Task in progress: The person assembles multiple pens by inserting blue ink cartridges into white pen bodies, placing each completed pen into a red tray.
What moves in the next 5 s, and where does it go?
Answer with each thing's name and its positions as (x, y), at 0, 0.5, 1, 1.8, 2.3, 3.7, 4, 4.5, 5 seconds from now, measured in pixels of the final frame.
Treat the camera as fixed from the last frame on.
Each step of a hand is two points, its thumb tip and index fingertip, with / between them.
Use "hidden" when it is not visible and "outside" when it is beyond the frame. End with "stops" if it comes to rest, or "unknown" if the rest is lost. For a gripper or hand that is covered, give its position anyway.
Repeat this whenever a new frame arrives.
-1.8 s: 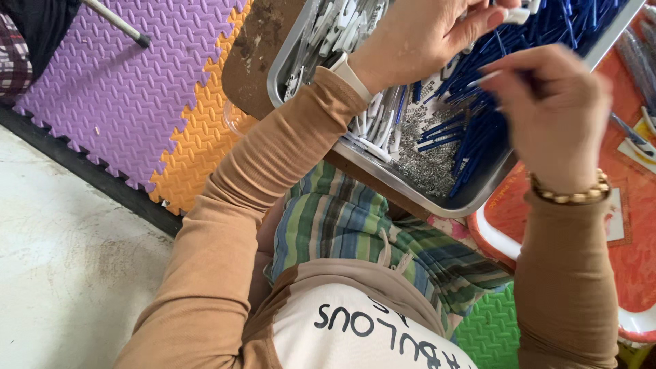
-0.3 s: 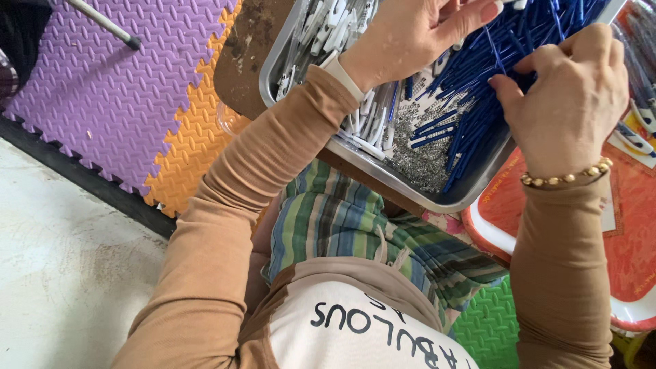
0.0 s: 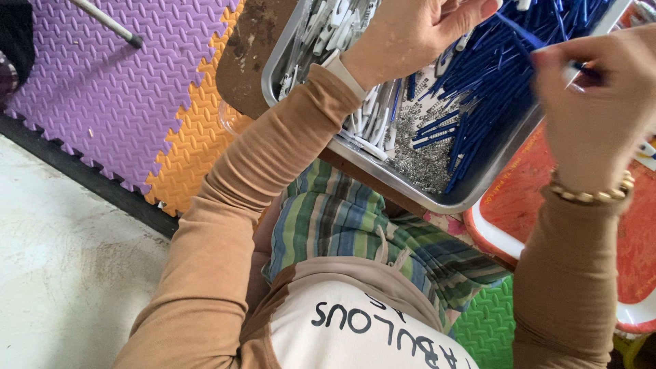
white and clear pen body: hidden (497, 7) (491, 34) (491, 33) (488, 43) (491, 48) (488, 47) (494, 44) (499, 49)
blue ink cartridge: (533, 39) (599, 24) (550, 36) hidden hidden hidden hidden hidden hidden
blue pen plunger: hidden hidden hidden (557, 41) (551, 62) (563, 43) (554, 44) (544, 41) (541, 38)
left hand: (494, 11)/outside (496, 20)/outside (505, 38)/(524, 35) (505, 39)/(526, 29) (503, 49)/(523, 43) (500, 56)/(530, 36) (499, 55)/(528, 36) (503, 55)/(534, 33) (499, 60)/(532, 32)
right hand: (549, 52)/(559, 58) outside/(650, 54) (590, 25)/(588, 44) (542, 51)/(567, 35) (524, 54)/(543, 47) (572, 32)/(593, 39) (564, 29)/(586, 42) (562, 30)/(576, 48) (543, 35)/(543, 47)

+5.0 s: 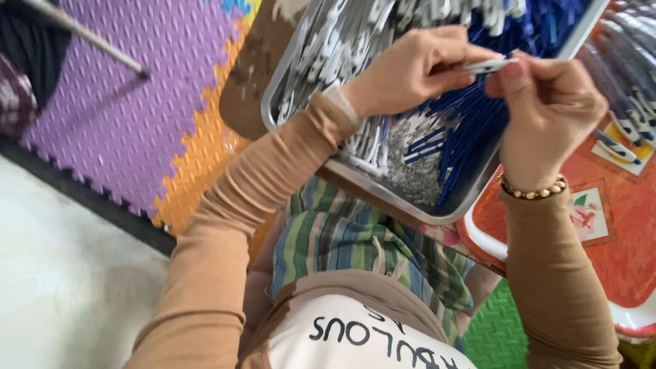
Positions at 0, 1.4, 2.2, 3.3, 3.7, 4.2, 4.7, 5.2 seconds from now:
blue pen plunger: (509, 57) (517, 59) (527, 58) (536, 58) (528, 57) (527, 60) (529, 58) (534, 55)
left hand: (474, 78)/(501, 52) (477, 75)/(503, 46) (475, 73)/(492, 55) (473, 75)/(490, 62) (473, 72)/(487, 60) (474, 73)/(489, 61) (469, 77)/(497, 53) (475, 74)/(489, 55)
right hand: (510, 55)/(513, 64) (534, 53)/(528, 60) (552, 52)/(543, 55) (578, 48)/(563, 64) (563, 48)/(552, 59) (560, 48)/(554, 67) (553, 48)/(557, 58) (562, 50)/(563, 56)

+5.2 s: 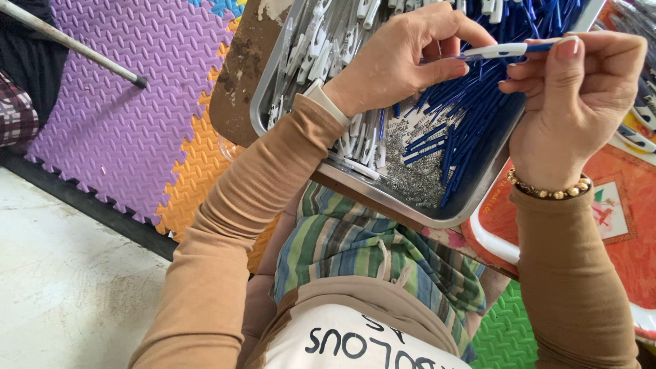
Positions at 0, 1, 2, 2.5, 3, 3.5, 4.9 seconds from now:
right hand: (571, 39)/(573, 45) (581, 40)/(574, 36) (548, 39)/(547, 55) (532, 45)/(528, 57) (527, 45)/(520, 52) (546, 39)/(543, 54) (547, 38)/(549, 43)

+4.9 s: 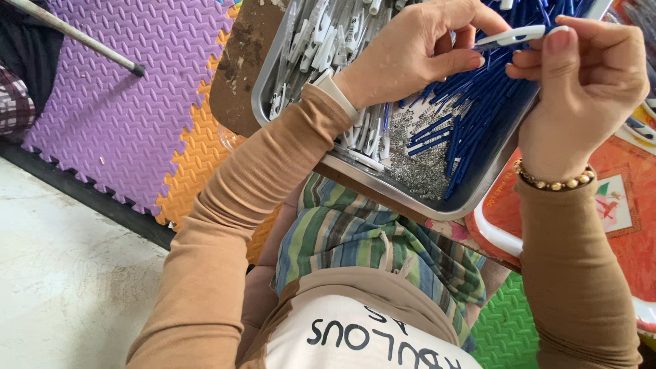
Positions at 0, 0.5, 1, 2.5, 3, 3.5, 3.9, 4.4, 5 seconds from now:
white and clear pen body: (494, 41) (495, 47) (498, 52) (504, 50) (568, 60) (638, 71) stops
left hand: (491, 59)/(507, 38) (484, 47)/(502, 48) (474, 67)/(508, 44) (488, 59)/(509, 40) (480, 15)/(477, 25) outside/(473, 10) outside/(468, 13) outside (406, 45)/(400, 59)
right hand: (562, 24)/(563, 30) (546, 24)/(558, 27) (556, 24)/(559, 20) (546, 29)/(565, 26) unknown

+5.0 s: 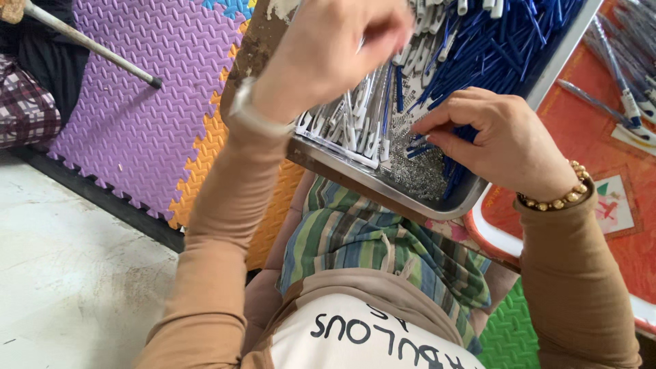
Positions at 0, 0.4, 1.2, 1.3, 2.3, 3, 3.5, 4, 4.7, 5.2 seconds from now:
white and clear pen body: (338, 149) (350, 155) (427, 82) (427, 79) (423, 78) (423, 73) (418, 67) (428, 92) (430, 83) (405, 24)
small metal spring: hidden (423, 127) (445, 100) (448, 94) (437, 95) (449, 84) (440, 90) (476, 79) hidden hidden
left hand: (395, 54)/(390, 67) (353, 152)/(348, 142) (437, 110)/(428, 104) (437, 101)/(432, 101) (437, 101)/(424, 102) (435, 99)/(426, 101) (437, 90)/(421, 95) (436, 98)/(458, 83) (434, 97)/(458, 64) (411, 57)/(434, 7)
right hand: (429, 135)/(418, 133) (432, 125)/(423, 124) (449, 93)/(460, 88) (453, 88)/(461, 84) (450, 97)/(452, 95) (460, 92)/(459, 89) (447, 85)/(450, 88) (492, 79)/(490, 82) (500, 63)/(493, 52) (451, 119)/(463, 107)

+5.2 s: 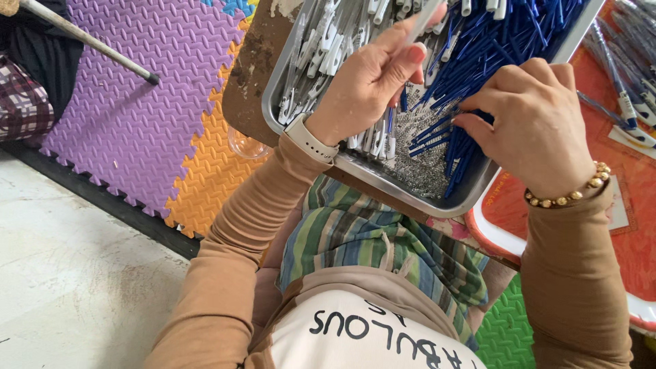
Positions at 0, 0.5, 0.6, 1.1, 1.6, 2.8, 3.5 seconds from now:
white and clear pen body: (419, 25) (414, 20) (413, 18) (419, 23) (433, 52) (439, 73) (433, 63)
blue ink cartridge: hidden hidden hidden hidden (549, 32) (482, 59) hidden
left hand: (418, 57)/(440, 8) (415, 49)/(434, 11) (413, 49)/(434, 9) (417, 51)/(437, 19) (432, 70)/(457, 48) (437, 87)/(462, 69) (434, 78)/(459, 59)
right hand: (453, 119)/(464, 108) (444, 74)/(446, 64) (441, 62)/(435, 60) (453, 61)/(451, 72) (585, 15)/(578, 21) (484, 54)/(491, 39) (432, 143)/(463, 140)

